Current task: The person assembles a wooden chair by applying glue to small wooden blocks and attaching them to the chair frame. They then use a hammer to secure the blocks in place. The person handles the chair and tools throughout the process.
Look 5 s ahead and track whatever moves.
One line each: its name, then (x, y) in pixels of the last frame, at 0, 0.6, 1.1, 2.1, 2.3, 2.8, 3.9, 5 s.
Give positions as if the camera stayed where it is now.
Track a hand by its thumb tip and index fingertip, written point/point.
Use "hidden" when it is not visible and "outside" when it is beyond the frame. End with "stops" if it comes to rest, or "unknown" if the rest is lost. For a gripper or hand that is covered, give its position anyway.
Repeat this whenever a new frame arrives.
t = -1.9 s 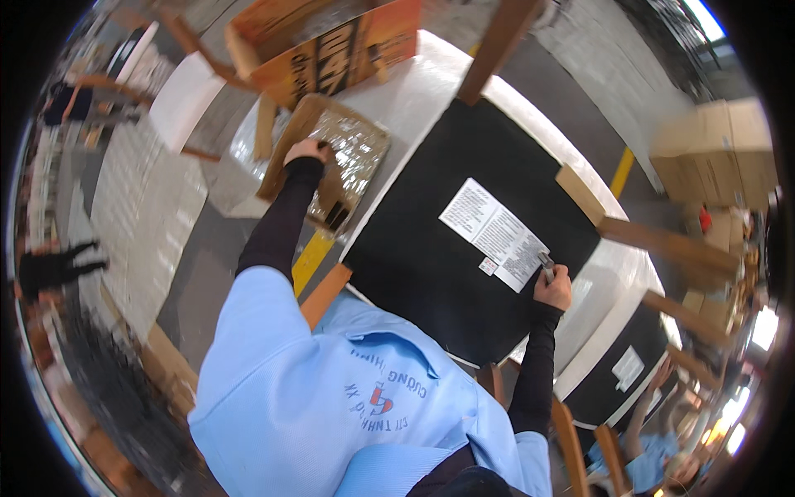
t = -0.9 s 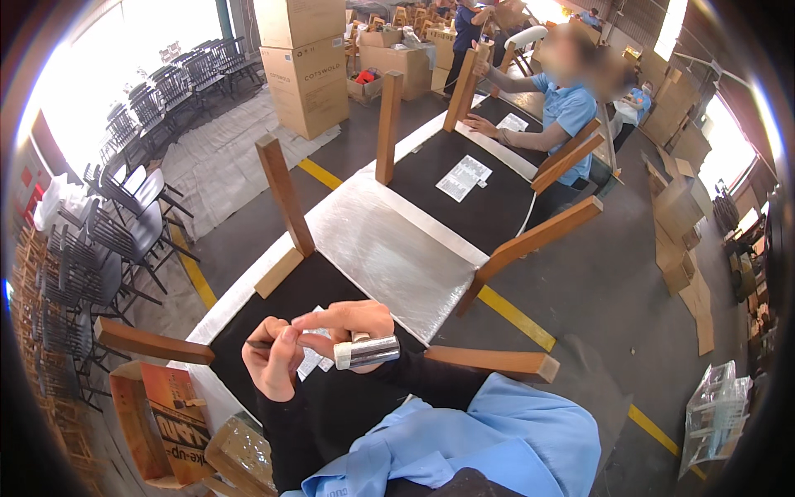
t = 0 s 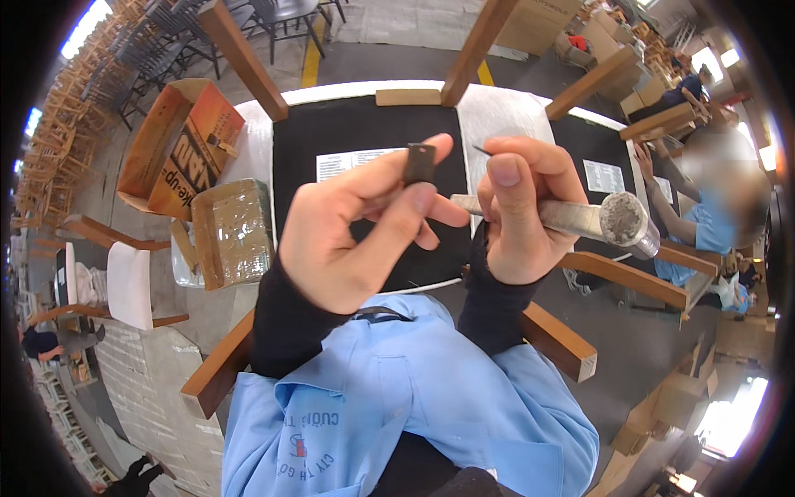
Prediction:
small metal hammer: (574, 219) (546, 191) (493, 136) (411, 112) (424, 95) (397, 107) (396, 102) (419, 160)
small dark metal nameplate: (420, 164) (351, 101) (364, 91) (357, 99) stops
light wooden block: (409, 97) (409, 97) (409, 97) (409, 97) (409, 97) (409, 97) (409, 97) (413, 170)
small nail: (481, 149) (420, 131) hidden hidden hidden hidden hidden hidden
left hand: (422, 190)/(436, 142) (356, 96)/(354, 70) (381, 96)/(373, 78) (351, 112)/(350, 103) (358, 109)/(356, 102) (358, 109)/(356, 103) (359, 109)/(358, 104) (357, 112)/(351, 102)
right hand: (495, 161)/(496, 142) (434, 140)/(446, 127) (415, 110)/(428, 101) (401, 115)/(407, 119) (423, 83)/(415, 84) (402, 110)/(400, 107) (393, 118)/(402, 120) (427, 171)/(428, 160)

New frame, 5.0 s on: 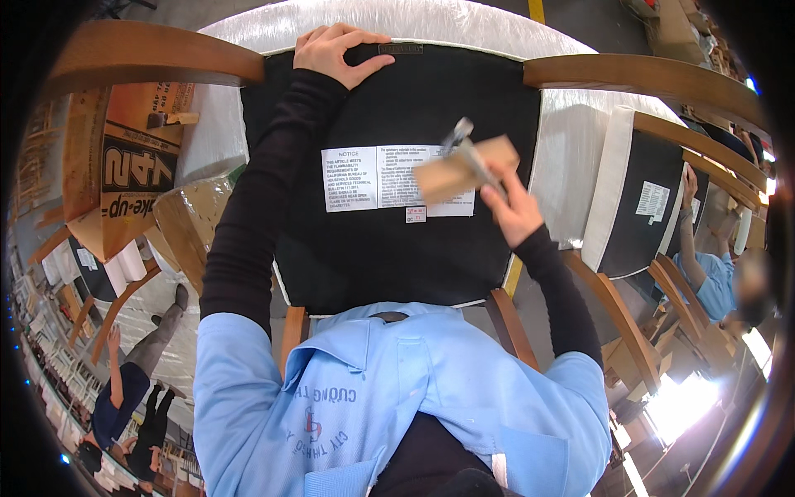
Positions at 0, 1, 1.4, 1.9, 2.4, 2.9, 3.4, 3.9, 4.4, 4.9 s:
small metal hammer: (478, 162) (513, 71) (456, 76) (477, 57) (508, 83) (516, 85) (516, 82) (471, 90) (430, 90) (424, 5)
light wooden block: (466, 169) (427, 266) stops
left hand: (389, 59)/(380, 38) (384, 52)/(377, 40) (387, 52)/(380, 38) (388, 43)/(381, 30) (388, 52)/(382, 39) (305, 98)/(298, 85) (215, 216)/(210, 217) (248, 192)/(242, 192) (374, 158)/(373, 150) (358, 82)/(352, 79)
right hand: (487, 186)/(490, 162) (464, 94)/(485, 94) (459, 103)/(477, 106) (474, 87)/(492, 95) (510, 103)/(522, 111) (510, 101)/(521, 108) (513, 97)/(526, 105) (446, 129)/(457, 132) (392, 146)/(391, 142) (407, 49)/(414, 46)

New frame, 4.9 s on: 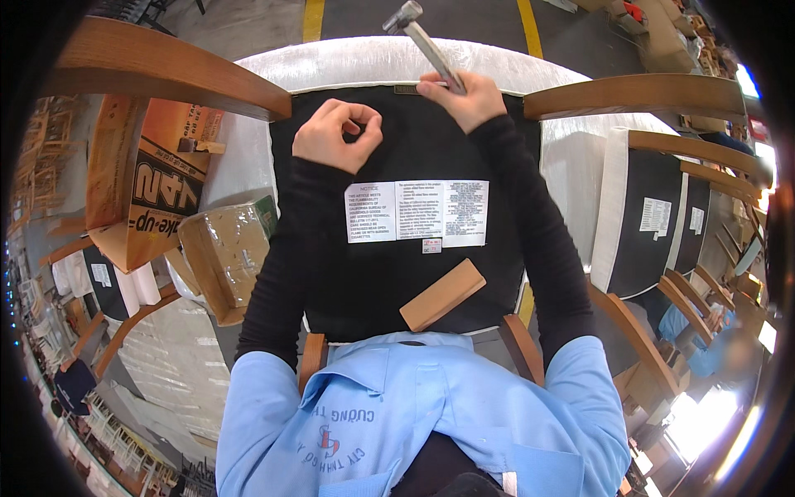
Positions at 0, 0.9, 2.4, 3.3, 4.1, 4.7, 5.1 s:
small metal hammer: (430, 50) (408, 54) (423, 69) (412, 106) (405, 88) (414, 91) (259, 263)
left hand: (376, 121)/(371, 119) (389, 86)/(383, 83) (381, 106)/(364, 72) (392, 113)/(364, 82) (389, 111)/(362, 76) (393, 119)/(365, 80) (288, 233)/(302, 232)
right hand: (417, 91)/(423, 88) (399, 86)/(414, 83) (416, 96)/(431, 99) (426, 132)/(446, 135) (420, 127)/(443, 128) (432, 126)/(454, 127) (387, 316)/(370, 297)

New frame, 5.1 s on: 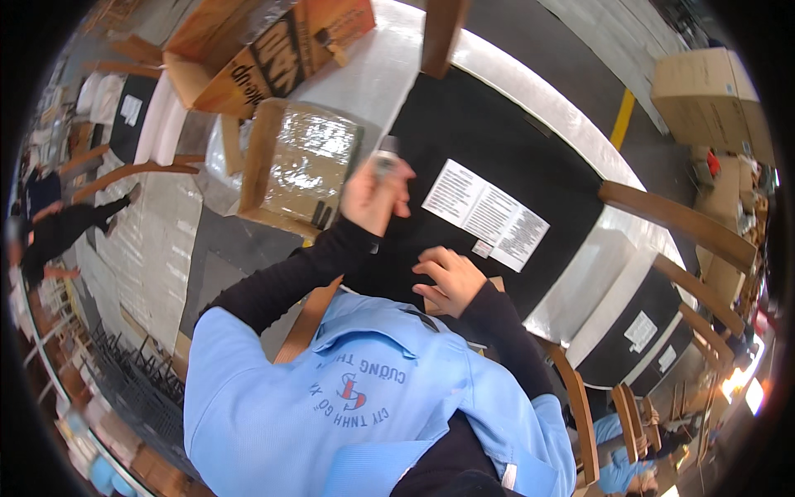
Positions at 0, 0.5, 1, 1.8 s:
small metal hammer: (384, 171) (332, 158) (330, 170) hidden
small wooden jig with dark end: (332, 46) (332, 46) (332, 46) (376, 29)
left hand: (394, 165)/(401, 173) (339, 150)/(331, 141) (341, 65)/(322, 72) (370, 52)/(348, 40)
right hand: (420, 286)/(417, 261) (443, 279)/(441, 259) (453, 262)/(452, 244) (511, 226)/(513, 206)

